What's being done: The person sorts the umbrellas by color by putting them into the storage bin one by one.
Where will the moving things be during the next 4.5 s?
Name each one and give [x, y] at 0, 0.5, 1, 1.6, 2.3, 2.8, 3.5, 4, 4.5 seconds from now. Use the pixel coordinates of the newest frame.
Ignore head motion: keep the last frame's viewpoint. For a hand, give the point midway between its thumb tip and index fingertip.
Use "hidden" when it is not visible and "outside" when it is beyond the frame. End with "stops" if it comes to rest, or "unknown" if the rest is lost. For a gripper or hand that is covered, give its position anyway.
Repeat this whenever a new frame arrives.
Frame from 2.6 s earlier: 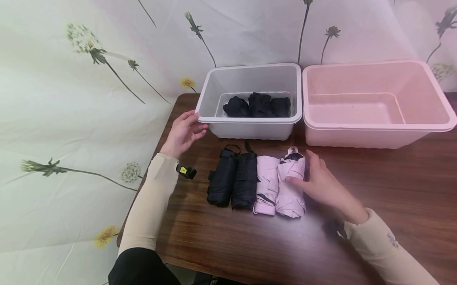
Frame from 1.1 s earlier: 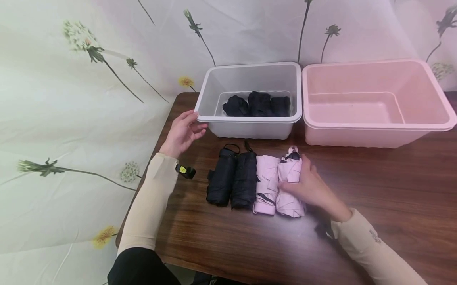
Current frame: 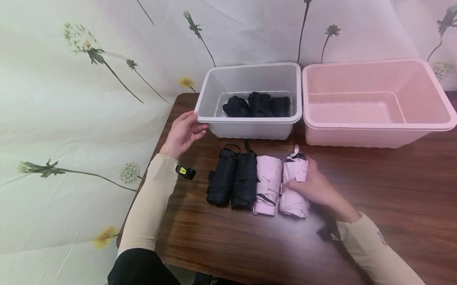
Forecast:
pink folded umbrella: [295, 185] [298, 186] [300, 182] [302, 178] [324, 159] [353, 133] [390, 102] [390, 91] [372, 86]
right hand: [287, 168] [289, 170] [292, 166] [291, 168] [313, 149] [344, 125] [381, 98] [382, 79] [362, 76]

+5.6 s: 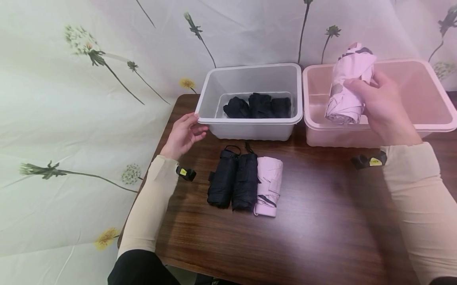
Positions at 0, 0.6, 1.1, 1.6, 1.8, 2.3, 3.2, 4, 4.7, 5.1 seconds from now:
pink folded umbrella: [350, 85] [327, 90] [323, 109] stops
pink folded umbrella: [268, 187] [268, 187] [268, 187] [268, 187] [268, 187] [268, 187] [268, 186] [280, 184] [282, 180] [283, 180]
right hand: [339, 75] [349, 73] [351, 76] [337, 85] [324, 98] [278, 142] [254, 169] [265, 169] [272, 173] [273, 173]

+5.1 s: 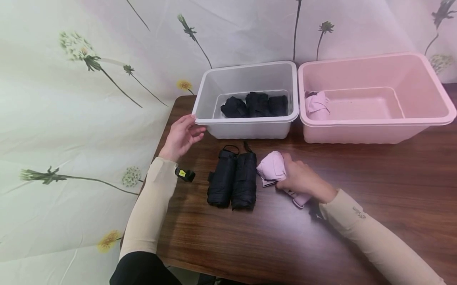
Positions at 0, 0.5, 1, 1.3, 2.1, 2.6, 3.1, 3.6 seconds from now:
pink folded umbrella: [281, 178] [281, 177] [280, 174] [279, 172] [282, 165] [288, 156] [307, 136] [334, 117]
right hand: [271, 171] [271, 172] [269, 168] [268, 166] [270, 158] [275, 148] [293, 130] [317, 112]

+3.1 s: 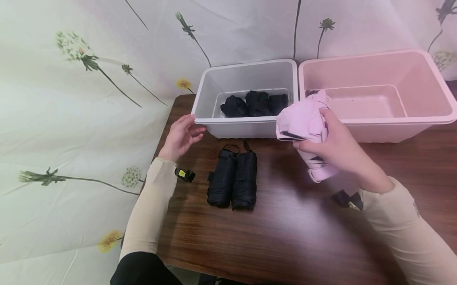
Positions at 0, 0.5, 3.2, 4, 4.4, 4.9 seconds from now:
pink folded umbrella: [308, 136] [335, 117] hidden [347, 105] stops
right hand: [293, 130] [318, 111] unknown

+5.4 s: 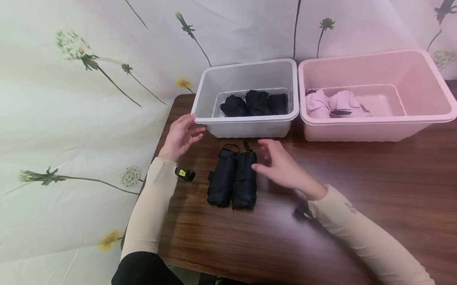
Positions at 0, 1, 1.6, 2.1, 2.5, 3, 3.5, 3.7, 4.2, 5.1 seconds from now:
black folded umbrella: [245, 180] [247, 181] [254, 181] [263, 185] [263, 185] [263, 184] [261, 180] [261, 177] [263, 159] [286, 113]
right hand: [247, 152] [231, 179] [238, 180] [247, 185] [246, 185] [250, 181] [249, 178] [248, 175] [254, 157] [279, 109]

